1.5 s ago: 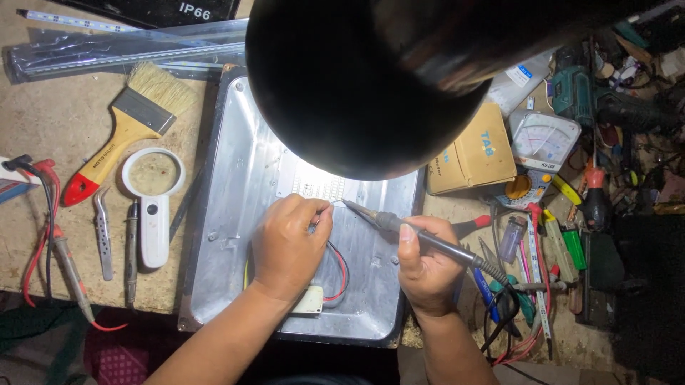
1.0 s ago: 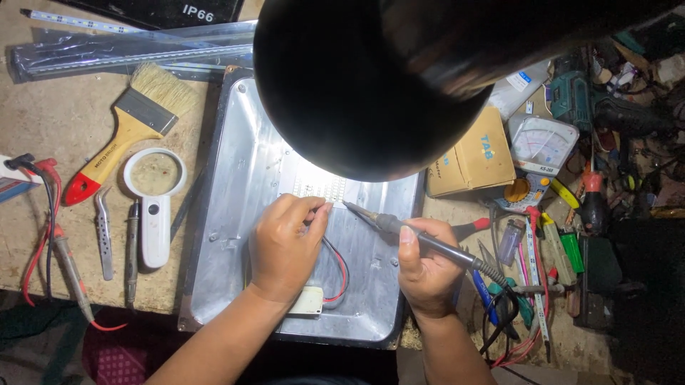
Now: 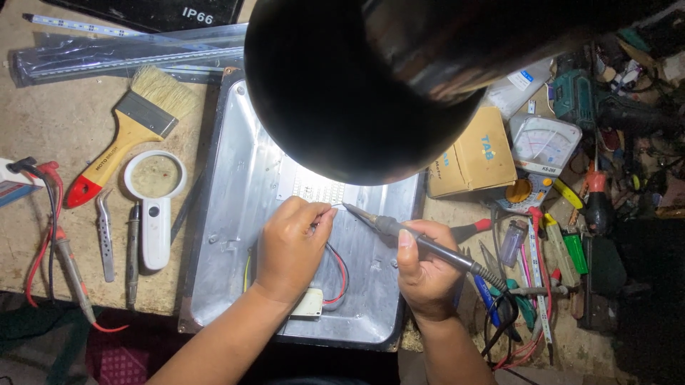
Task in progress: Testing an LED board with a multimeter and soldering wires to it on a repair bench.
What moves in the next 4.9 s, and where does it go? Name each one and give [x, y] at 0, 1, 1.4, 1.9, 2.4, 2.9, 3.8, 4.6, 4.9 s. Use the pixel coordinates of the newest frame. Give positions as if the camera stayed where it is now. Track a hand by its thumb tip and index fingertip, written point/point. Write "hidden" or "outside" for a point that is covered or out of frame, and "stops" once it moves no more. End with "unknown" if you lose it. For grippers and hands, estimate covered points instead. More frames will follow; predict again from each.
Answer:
black soldering iron: [420, 242] [420, 249] [406, 261] [403, 261] [402, 261] [401, 261] [566, 345] [679, 367] [646, 332]
left hand: [329, 212]/[329, 213] [313, 217]/[324, 207] [318, 206]/[324, 202] [321, 205]/[325, 202] [324, 204]/[326, 203] [325, 205]/[327, 206] [310, 221]/[313, 210] [317, 330]/[308, 311] [331, 349]/[318, 329]
right hand: [404, 235]/[407, 227] [404, 251]/[411, 232] [394, 263]/[401, 244] [389, 262]/[396, 244] [388, 261]/[393, 245] [389, 261]/[394, 246] [555, 342]/[560, 329] outside [646, 323]/[635, 311]

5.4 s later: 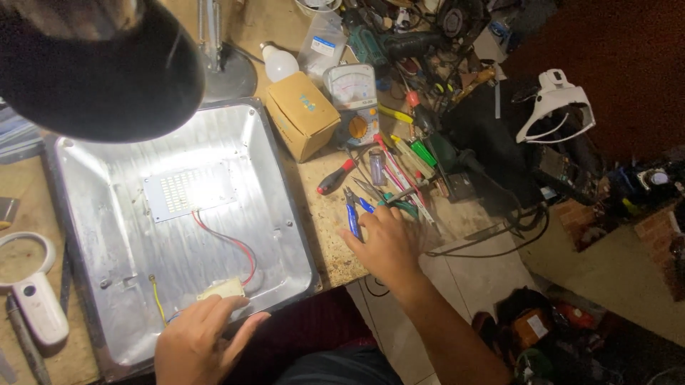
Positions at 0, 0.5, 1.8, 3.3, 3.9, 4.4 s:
blue-handled flush cutters: [358, 210] [375, 193] [256, 192] stops
left hand: [265, 315]/[243, 306] [262, 316]/[236, 315] [260, 313]/[232, 323] stops
right hand: [349, 232]/[365, 232] [385, 205]/[368, 207] [235, 204]/[261, 197] [241, 205]/[266, 196] stops

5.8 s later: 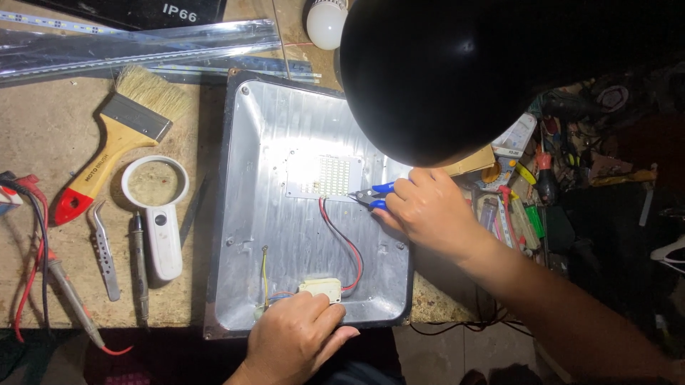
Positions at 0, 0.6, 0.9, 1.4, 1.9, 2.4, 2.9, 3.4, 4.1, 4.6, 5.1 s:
black soldering iron: hidden hidden hidden hidden [595, 268] [595, 268] [595, 268] [595, 268] [595, 268] [609, 279] [517, 273]
blue-handled flush cutters: [378, 197] [380, 196] [378, 198] [378, 197] [455, 245] [453, 256] [461, 251] stops
left hand: [357, 330]/[328, 325] [358, 330]/[327, 326] [357, 331]/[328, 326] [358, 331]/[328, 327] [346, 312]/[333, 306] [375, 328]/[351, 322] [375, 327]/[353, 320] [332, 323]/[336, 317] [318, 275]/[318, 278] [318, 248]/[323, 229] [343, 196]/[339, 195]
right hand: [376, 211]/[405, 210] [376, 210]/[412, 212] [374, 212]/[406, 213] [374, 213]/[405, 213] [446, 259]/[453, 257] [442, 270]/[452, 267] [409, 247]/[418, 218] [411, 250]/[419, 221] [586, 279]/[579, 272] [616, 279]/[608, 276] [495, 273]/[496, 262]

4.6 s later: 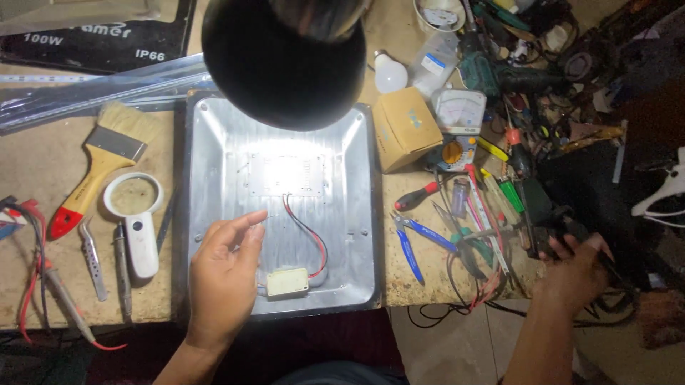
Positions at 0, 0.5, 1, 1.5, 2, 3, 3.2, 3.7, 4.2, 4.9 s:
black soldering iron: [583, 242] [449, 234] [366, 203] [357, 201] [359, 204] [355, 204] [354, 203] stops
short thin solder wire: hidden [279, 175] [295, 184] [296, 185] stops
left hand: [257, 231]/[264, 214] [271, 180]/[269, 180] [280, 190]/[277, 195] [286, 192]/[280, 200] [287, 192]/[280, 201] [286, 193]/[280, 202] [289, 193]/[281, 202] stops
right hand: [595, 243]/[590, 241] [443, 242]/[445, 232] [359, 217]/[364, 208] [353, 214]/[357, 206] [353, 215]/[357, 206] [355, 216]/[360, 205] [353, 216]/[357, 206] stops

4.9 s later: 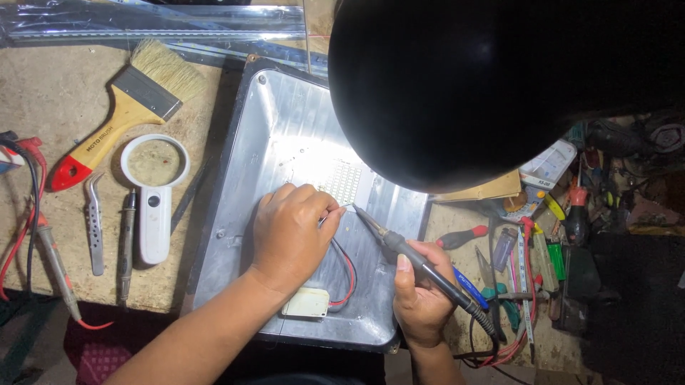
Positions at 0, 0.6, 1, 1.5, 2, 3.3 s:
black soldering iron: [415, 258] [421, 261] [420, 261] [421, 262] [425, 263] [406, 272]
short thin solder wire: [347, 206] [343, 204] [324, 208] hidden hidden [349, 205]
left hand: [339, 209]/[330, 215] [334, 205]/[325, 213] [309, 213]/[303, 220] [268, 239]/[262, 250] [264, 251]/[256, 261] [341, 208]/[330, 214]

